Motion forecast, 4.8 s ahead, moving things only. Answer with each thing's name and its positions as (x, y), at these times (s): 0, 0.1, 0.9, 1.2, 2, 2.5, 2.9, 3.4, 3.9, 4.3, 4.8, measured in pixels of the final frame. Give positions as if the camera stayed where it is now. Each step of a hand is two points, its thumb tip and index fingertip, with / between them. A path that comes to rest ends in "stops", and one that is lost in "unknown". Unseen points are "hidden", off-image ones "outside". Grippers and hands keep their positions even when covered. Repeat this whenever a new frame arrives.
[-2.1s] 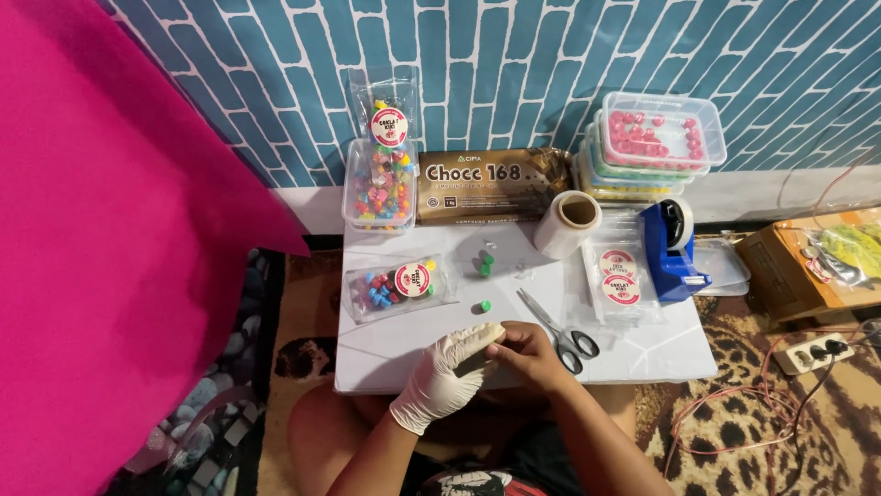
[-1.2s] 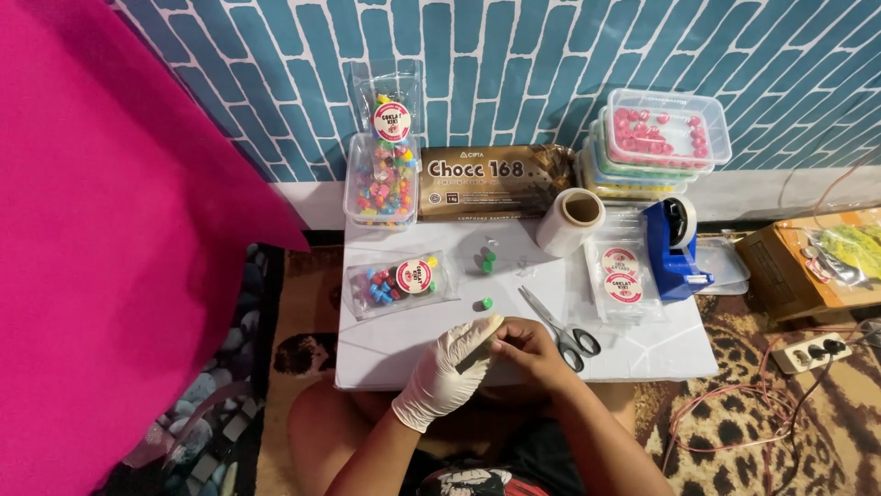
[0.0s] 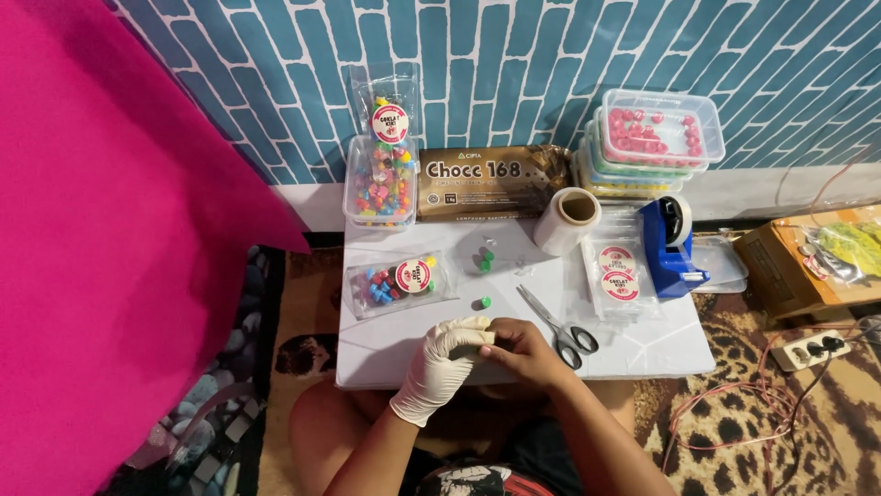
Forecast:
small green wrapped chocolate: hidden hidden hidden (506, 320) (482, 322) stops
left hand: (489, 348)/(491, 341) (488, 347)/(488, 330) (490, 346)/(497, 330) (477, 338)/(462, 298) (452, 318)/(437, 288) (451, 320)/(436, 287) (453, 324)/(436, 288) (444, 316)/(441, 298) (462, 328)/(449, 296) (457, 324)/(445, 296) (457, 318)/(443, 295)
right hand: (480, 348)/(482, 352) (480, 345)/(490, 354) (482, 347)/(483, 350) (510, 316)/(506, 329) (483, 332)/(483, 318) (457, 347)/(463, 344) (443, 352)/(446, 357) (438, 368)/(443, 373) (429, 361)/(436, 357) (436, 357)/(439, 354) (446, 365)/(450, 368)

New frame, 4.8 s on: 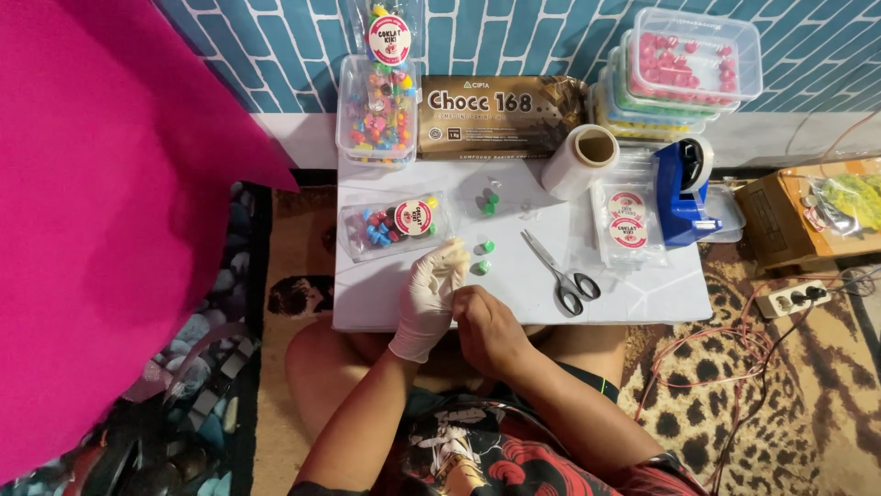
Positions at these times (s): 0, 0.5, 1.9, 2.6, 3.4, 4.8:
small green wrapped chocolate: (489, 208) (489, 208) (488, 279) (479, 288) (473, 282) (479, 280)
left hand: (466, 264)/(452, 239) (470, 266)/(464, 241) (485, 282)/(487, 262) (492, 296)/(488, 280) (485, 280)/(491, 285) (494, 281)/(498, 281)
right hand: (455, 312)/(459, 314) (480, 262)/(481, 252) (489, 283)/(487, 270) (485, 293)/(487, 282) (637, 244)/(642, 233) (712, 241)/(726, 248)

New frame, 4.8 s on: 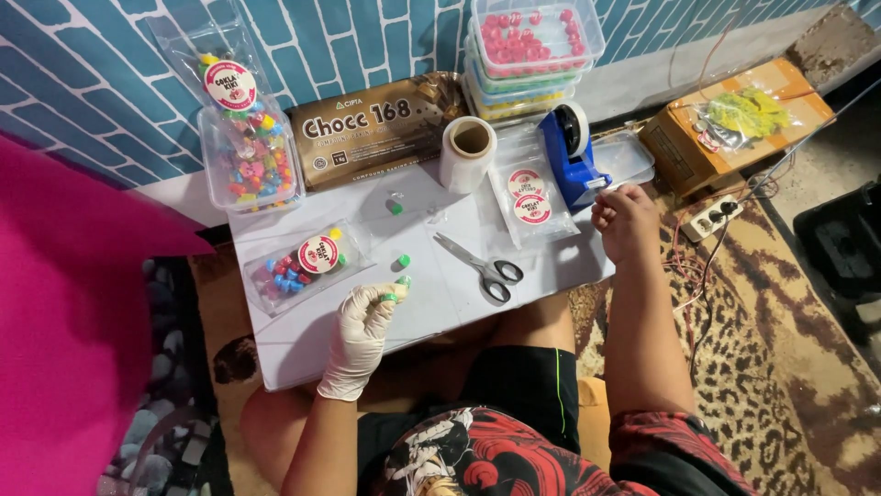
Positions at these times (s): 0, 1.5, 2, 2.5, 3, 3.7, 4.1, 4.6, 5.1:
small green wrapped chocolate: (388, 296) (412, 337) (411, 336) (418, 338) (424, 350) (430, 366) (415, 338) (407, 323) (400, 310)
left hand: (395, 295)/(400, 294) (431, 335)/(422, 322) (425, 333)/(413, 323) (428, 339)/(416, 331) (434, 353)/(424, 350) (426, 376)/(434, 361) (418, 347)/(409, 316) (421, 307)/(410, 300) (413, 314)/(405, 297)
right hand: (601, 193)/(615, 195) (429, 335)/(447, 328) (427, 338)/(442, 329) (425, 342)/(444, 332) (433, 353)/(453, 342) (435, 368)/(426, 355) (422, 335)/(431, 341) (404, 320)/(415, 324) (405, 320)/(412, 318)

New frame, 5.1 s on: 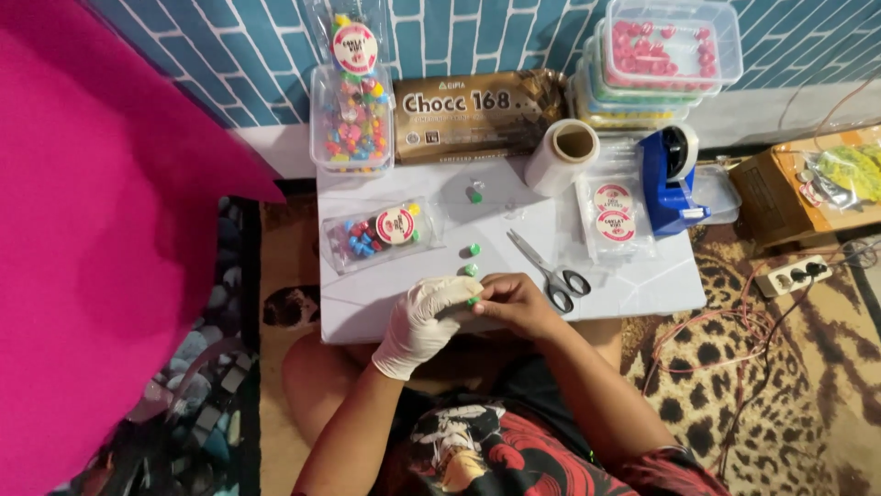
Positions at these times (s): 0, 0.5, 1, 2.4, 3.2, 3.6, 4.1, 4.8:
small green wrapped chocolate: (472, 300) (470, 301) (471, 296) (485, 271) stops
small green wrapped chocolate: (475, 196) (475, 196) (475, 196) (475, 196) (477, 197) (493, 254) (471, 293) (461, 291)
left hand: (483, 307)/(480, 288) (484, 306)/(485, 290) (482, 311)/(462, 285) (426, 285)/(430, 271) (423, 281)/(431, 273) (436, 286)/(442, 276) (466, 300)/(464, 296) (464, 294)/(461, 294)
right hand: (468, 311)/(475, 311) (470, 306)/(478, 311) (472, 298)/(476, 301) (489, 278)/(487, 269) (467, 200)/(474, 191) (502, 255)/(489, 243) (474, 300)/(471, 281) (465, 300)/(469, 284)

